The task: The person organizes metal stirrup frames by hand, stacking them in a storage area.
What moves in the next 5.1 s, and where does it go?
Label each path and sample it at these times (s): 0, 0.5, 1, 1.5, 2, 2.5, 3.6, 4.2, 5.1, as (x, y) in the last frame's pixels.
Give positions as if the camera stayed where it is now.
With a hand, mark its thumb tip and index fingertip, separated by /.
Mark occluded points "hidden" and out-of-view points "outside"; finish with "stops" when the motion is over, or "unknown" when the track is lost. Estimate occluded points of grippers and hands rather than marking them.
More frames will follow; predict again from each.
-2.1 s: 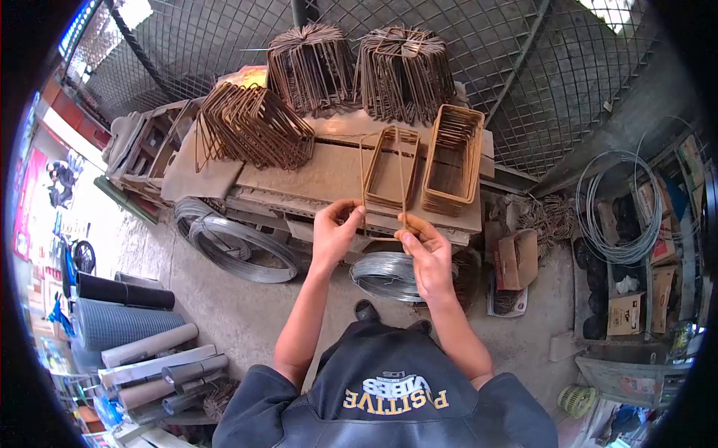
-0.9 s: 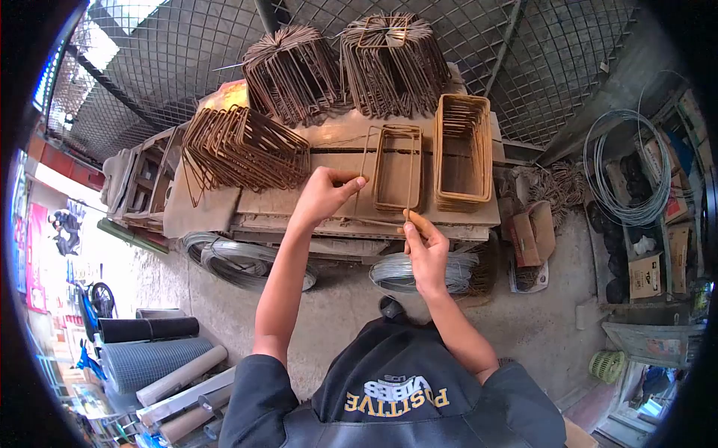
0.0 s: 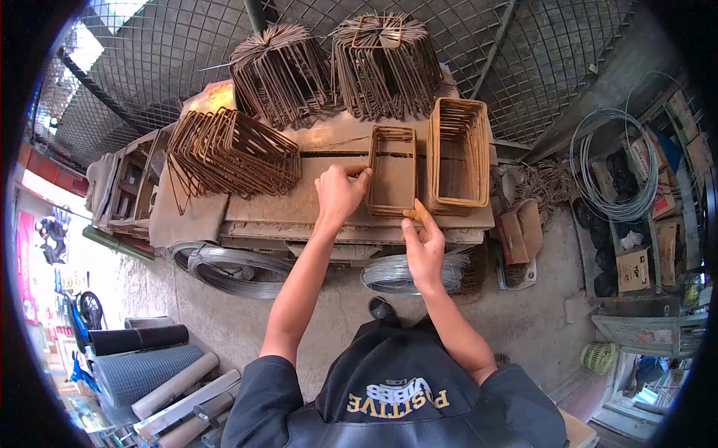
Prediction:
rusty rectangular metal stirrup: hidden hidden hidden hidden hidden hidden (478, 241) (536, 239) (432, 257)
left hand: (369, 172)/(360, 172) (372, 180)/(364, 176) (398, 218)/(396, 207) (426, 237)/(420, 219) (506, 274)/(506, 264) (482, 259)/(480, 256) (480, 240)/(474, 235) (538, 250)/(533, 245) (423, 281)/(419, 273)
right hand: (405, 220)/(413, 202) (399, 234)/(415, 208) (430, 262)/(435, 238) (515, 267)/(512, 250) (543, 265)/(540, 260) (491, 260)/(489, 257) (486, 245)/(485, 241) (548, 271)/(549, 265) (479, 278)/(473, 261)

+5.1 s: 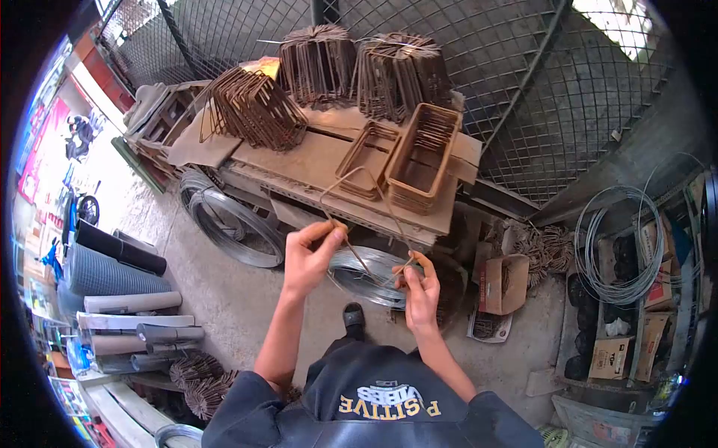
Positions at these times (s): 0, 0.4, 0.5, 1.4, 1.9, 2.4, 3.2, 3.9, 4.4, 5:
rusty rectangular metal stirrup: (367, 226) (351, 167) (355, 160) (369, 154) stops
rusty rectangular metal stirrup: hidden hidden hidden hidden hidden hidden hidden hidden (437, 282) (482, 293)
left hand: (342, 231)/(344, 227) (324, 152)/(324, 155) (333, 142)/(331, 142) (358, 132)/(353, 128) (346, 149)/(341, 142) (355, 235)/(352, 222) (463, 313)/(462, 307) (429, 281)/(422, 281) (429, 275)/(424, 275) (482, 310)/(477, 302)
right hand: (409, 267)/(410, 252) (360, 225)/(367, 213) (356, 215)/(361, 207) (358, 185)/(361, 181) (359, 201)/(368, 186) (407, 257)/(413, 242) (488, 322)/(488, 316) (450, 287)/(449, 280) (447, 284)/(445, 279) (483, 317)/(481, 313)

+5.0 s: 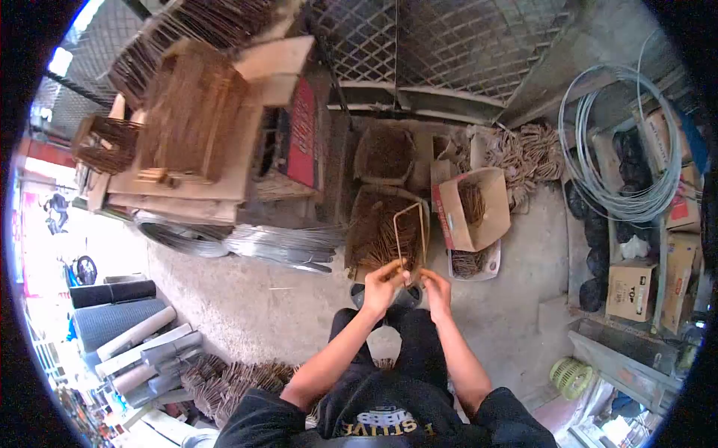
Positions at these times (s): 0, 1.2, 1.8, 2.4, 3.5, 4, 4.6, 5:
rusty rectangular metal stirrup: (409, 243) (129, 214) (103, 184) (111, 176) (153, 139) stops
left hand: (406, 272)/(401, 260) (124, 252)/(125, 230) (99, 210)/(107, 186) (106, 171)/(114, 163) (151, 118)/(156, 116) (149, 119)/(155, 120) (147, 221)/(151, 219) (236, 267)/(239, 263)
right hand: (422, 276)/(419, 270) (154, 261)/(159, 247) (120, 235)/(119, 225) (110, 217)/(112, 208) (140, 188)/(141, 179) (143, 191)/(146, 181) (213, 241)/(215, 231) (399, 268)/(400, 255)

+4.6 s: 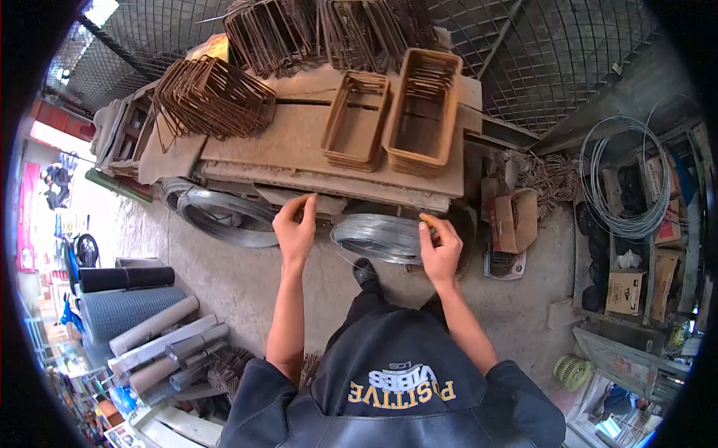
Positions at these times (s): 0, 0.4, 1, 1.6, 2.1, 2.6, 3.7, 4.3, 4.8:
rusty rectangular metal stirrup: hidden hidden hidden (456, 219) (458, 214) (495, 240) (377, 231) (326, 141) (353, 111)
left hand: (313, 199)/(311, 197) (420, 249)/(417, 246) (474, 260)/(473, 256) (448, 219)/(444, 214) (448, 217)/(446, 213) (474, 254)/(481, 244) (318, 245)/(309, 232) (289, 87)/(290, 79) (350, 68)/(350, 63)
right hand: (424, 225)/(424, 216) (520, 251)/(519, 244) (504, 267)/(502, 262) (467, 225)/(467, 219) (469, 219)/(469, 215) (519, 244)/(519, 239) (433, 253)/(438, 233) (351, 211)/(350, 199) (340, 160)/(335, 152)

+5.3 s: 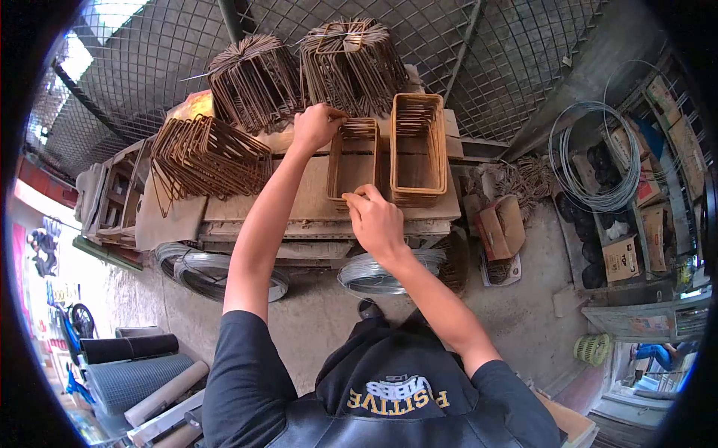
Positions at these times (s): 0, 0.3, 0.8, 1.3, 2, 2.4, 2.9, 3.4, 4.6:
rusty rectangular metal stirrup: hidden hidden hidden hidden hidden (450, 249) (454, 236) (498, 243) (355, 196)
left hand: (343, 120)/(342, 117) (341, 120)/(336, 113) (318, 243)/(315, 235) (437, 283)/(433, 281) (449, 253)/(446, 255) (446, 247)/(436, 250) (450, 247)/(447, 246) (493, 260)/(487, 256) (333, 210)/(330, 202)
right hand: (353, 205)/(348, 197) (358, 217)/(352, 204) (458, 264)/(454, 253) (524, 268)/(521, 260) (465, 251)/(465, 251) (455, 244)/(459, 243) (468, 245)/(467, 243) (510, 264)/(506, 261) (385, 249)/(381, 237)

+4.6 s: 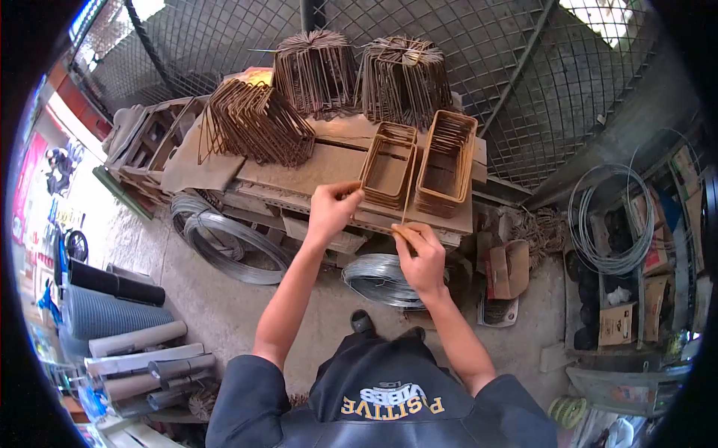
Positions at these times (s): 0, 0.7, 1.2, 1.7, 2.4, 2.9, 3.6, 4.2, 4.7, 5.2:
rusty rectangular metal stirrup: (385, 183) (387, 152) (387, 153) (389, 156) stops
rusty rectangular metal stirrup: hidden hidden hidden hidden hidden hidden hidden (452, 278) (486, 260) (514, 262)
left hand: (361, 192)/(360, 186) (363, 156)/(363, 149) (366, 159)/(361, 152) (367, 163)/(362, 157) (416, 260)/(413, 252) (479, 290)/(476, 285) (453, 289)/(453, 289) (451, 277)/(450, 280) (487, 276)/(483, 275) (521, 290)/(517, 287)
right hand: (399, 236)/(398, 224) (391, 190)/(391, 184) (395, 193)/(396, 187) (395, 196)/(396, 189) (503, 285)/(501, 278) (518, 311)/(517, 306) (466, 289)/(464, 285) (454, 279)/(455, 277) (493, 284)/(494, 279) (519, 286)/(513, 280)

